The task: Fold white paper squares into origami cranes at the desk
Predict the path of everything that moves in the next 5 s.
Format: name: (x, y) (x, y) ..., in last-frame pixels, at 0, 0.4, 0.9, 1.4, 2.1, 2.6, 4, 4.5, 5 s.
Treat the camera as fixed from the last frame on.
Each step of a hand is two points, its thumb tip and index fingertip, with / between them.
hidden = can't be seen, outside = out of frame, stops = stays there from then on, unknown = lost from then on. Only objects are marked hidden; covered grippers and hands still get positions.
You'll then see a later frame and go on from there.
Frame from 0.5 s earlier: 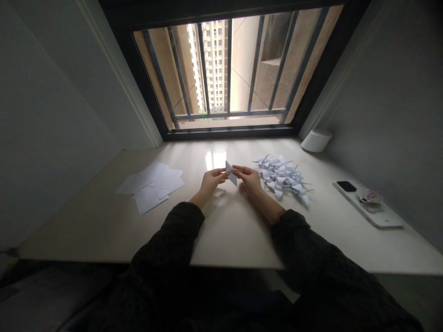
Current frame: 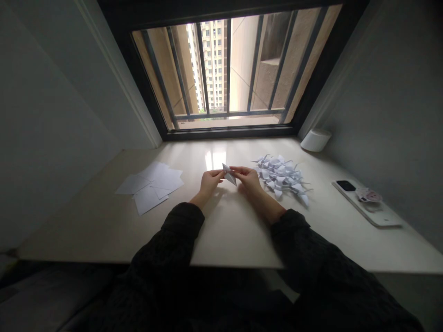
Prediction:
partly folded white paper crane: (229, 174) (228, 173) (227, 174) (227, 175) (225, 175) (227, 175) (225, 170) (222, 172) (204, 162)
left hand: (228, 171)/(228, 171) (225, 168)/(226, 170) (226, 168)/(227, 171) (225, 168)/(226, 167) (221, 165)/(223, 166) (230, 171)/(230, 170) (226, 168)/(228, 166) (223, 166)/(222, 167) (202, 156)/(201, 157)
right hand: (230, 172)/(230, 168) (230, 171)/(227, 173) (228, 172)/(226, 176) (225, 176)/(230, 183) (223, 177)/(231, 185) (226, 175)/(233, 184) (224, 174)/(224, 178) (221, 177)/(220, 179) (227, 175)/(229, 173)

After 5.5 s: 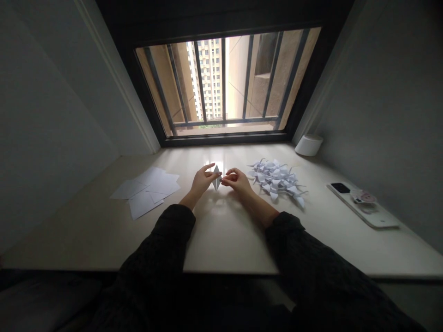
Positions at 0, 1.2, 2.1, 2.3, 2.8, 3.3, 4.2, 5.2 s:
partly folded white paper crane: (217, 176) (224, 172) (225, 170) (225, 169) (225, 169) (226, 167) stops
right hand: (221, 180)/(227, 176) (225, 177)/(223, 168) (226, 171)/(226, 171) (227, 171)/(226, 171) (228, 170)/(227, 169) (227, 171)/(227, 166) (229, 169)/(230, 166) (230, 169)/(231, 166)

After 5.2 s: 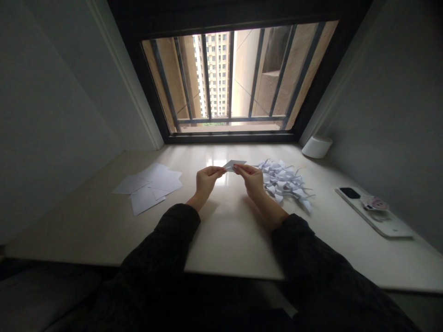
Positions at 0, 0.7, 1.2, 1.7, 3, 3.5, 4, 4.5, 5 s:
left hand: (226, 171)/(223, 169) (226, 170)/(223, 168) (226, 170)/(223, 167) (226, 170)/(220, 171) (228, 172)/(227, 173) (230, 173)/(231, 173) (229, 171)/(231, 172) (229, 171)/(234, 172) (224, 168)/(229, 171)
right hand: (234, 168)/(235, 165) (234, 168)/(235, 165) (233, 169)/(236, 165) (235, 169)/(237, 165) (233, 170)/(233, 166) (236, 168)/(238, 166) (235, 169)/(245, 170) (239, 166)/(249, 172) (239, 167)/(241, 169)

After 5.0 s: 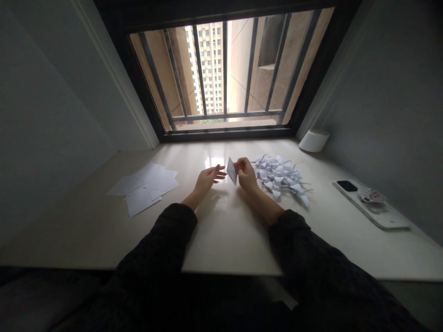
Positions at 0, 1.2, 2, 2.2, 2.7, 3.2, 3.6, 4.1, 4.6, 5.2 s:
partly folded white paper crane: (231, 171) (223, 167) (223, 166) (222, 165) stops
left hand: (221, 166)/(226, 168) (224, 170)/(224, 165) (222, 168)/(223, 166) (221, 167)/(221, 166) stops
right hand: (235, 165)/(238, 166) (226, 170)/(224, 167) (226, 169)/(226, 167) (227, 169)/(228, 166) stops

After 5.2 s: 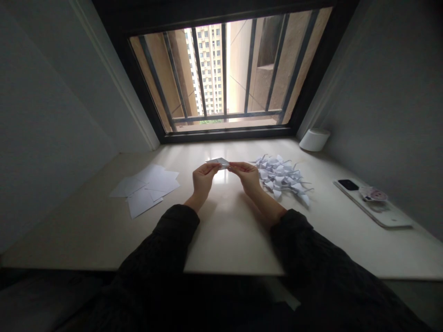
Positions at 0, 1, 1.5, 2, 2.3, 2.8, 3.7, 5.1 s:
left hand: (221, 166)/(219, 165) (222, 166)/(205, 169) (221, 165)/(205, 168) (217, 164)/(203, 168) (220, 168)/(206, 169) (223, 170)/(207, 163) (222, 169)/(214, 161) (222, 168)/(221, 166)
right hand: (229, 168)/(230, 164) (226, 170)/(231, 159) (229, 169)/(229, 160) (228, 171)/(226, 161) (227, 168)/(225, 169) (225, 169)/(224, 172) (225, 170)/(225, 170) (225, 170)/(225, 167)

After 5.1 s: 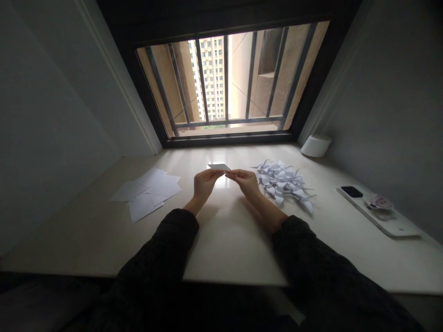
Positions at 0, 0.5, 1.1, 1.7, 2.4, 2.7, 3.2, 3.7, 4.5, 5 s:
partly folded white paper crane: (221, 168) (220, 167) (220, 166) (220, 167) (224, 170) (222, 169) (219, 169) (226, 178) (225, 173) (225, 173)
left hand: (224, 174)/(223, 171) (221, 172)/(219, 170) (220, 172)/(219, 169) (220, 171)/(218, 167) (224, 173)/(215, 175) (221, 170)/(211, 175) (216, 168)/(208, 173) (225, 178)/(224, 170) (224, 174)/(224, 170) (224, 173)/(224, 170)

